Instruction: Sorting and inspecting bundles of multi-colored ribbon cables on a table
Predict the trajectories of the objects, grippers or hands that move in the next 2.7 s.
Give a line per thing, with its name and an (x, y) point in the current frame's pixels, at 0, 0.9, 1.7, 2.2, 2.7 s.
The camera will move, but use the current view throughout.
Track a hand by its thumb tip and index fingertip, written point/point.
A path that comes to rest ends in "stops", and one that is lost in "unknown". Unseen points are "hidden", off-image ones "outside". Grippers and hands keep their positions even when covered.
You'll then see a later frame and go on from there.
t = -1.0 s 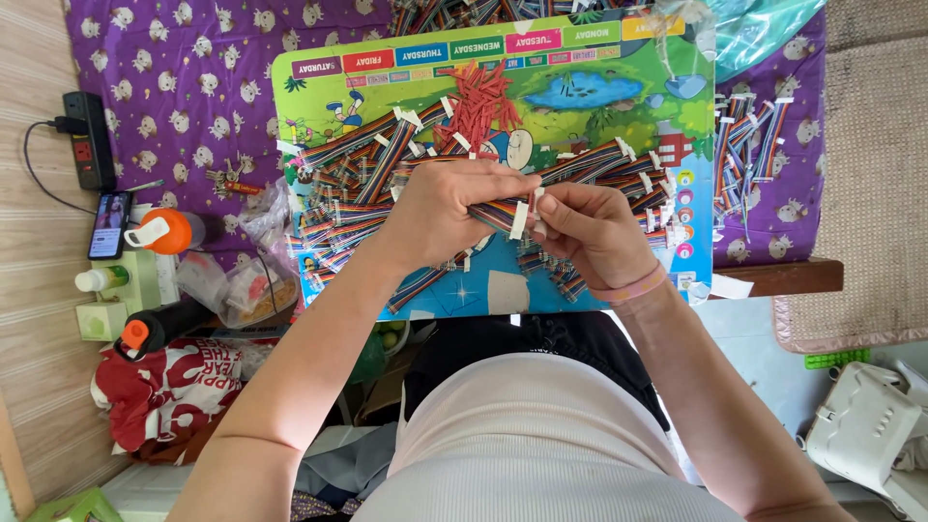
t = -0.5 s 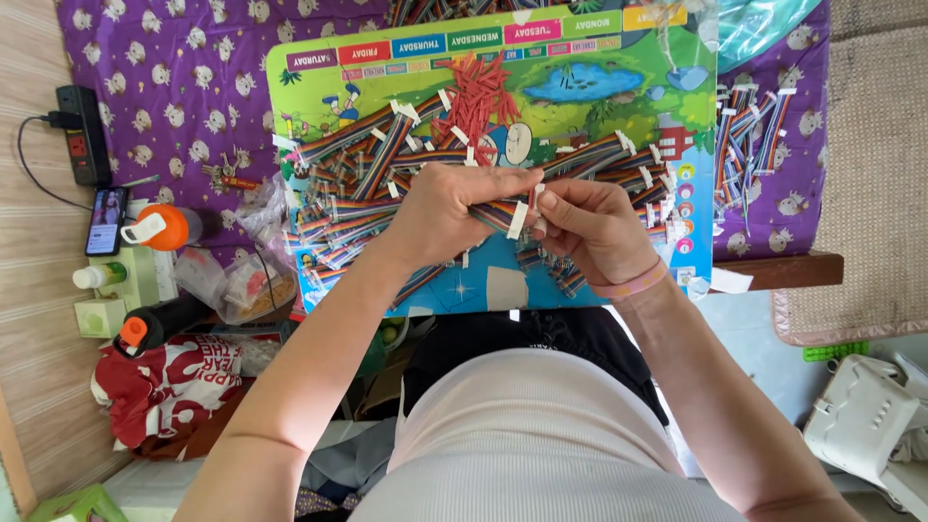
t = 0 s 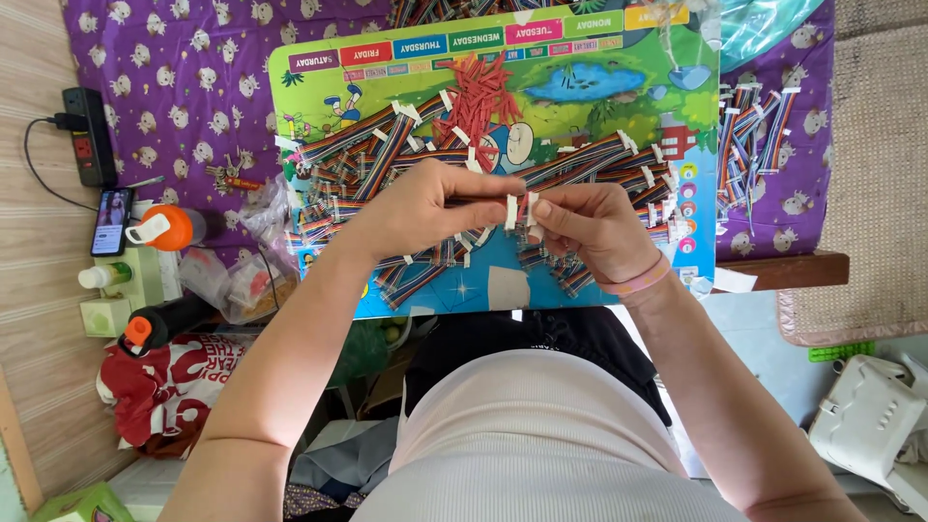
left hand: (507, 210)/(530, 181) (512, 223)/(517, 189) (518, 223)/(532, 191) (513, 267)/(526, 186) (515, 241)/(527, 210)
right hand: (532, 207)/(522, 204) (530, 204)/(520, 203) (533, 209)/(520, 211) (534, 211)/(522, 214) (523, 228)/(513, 241)

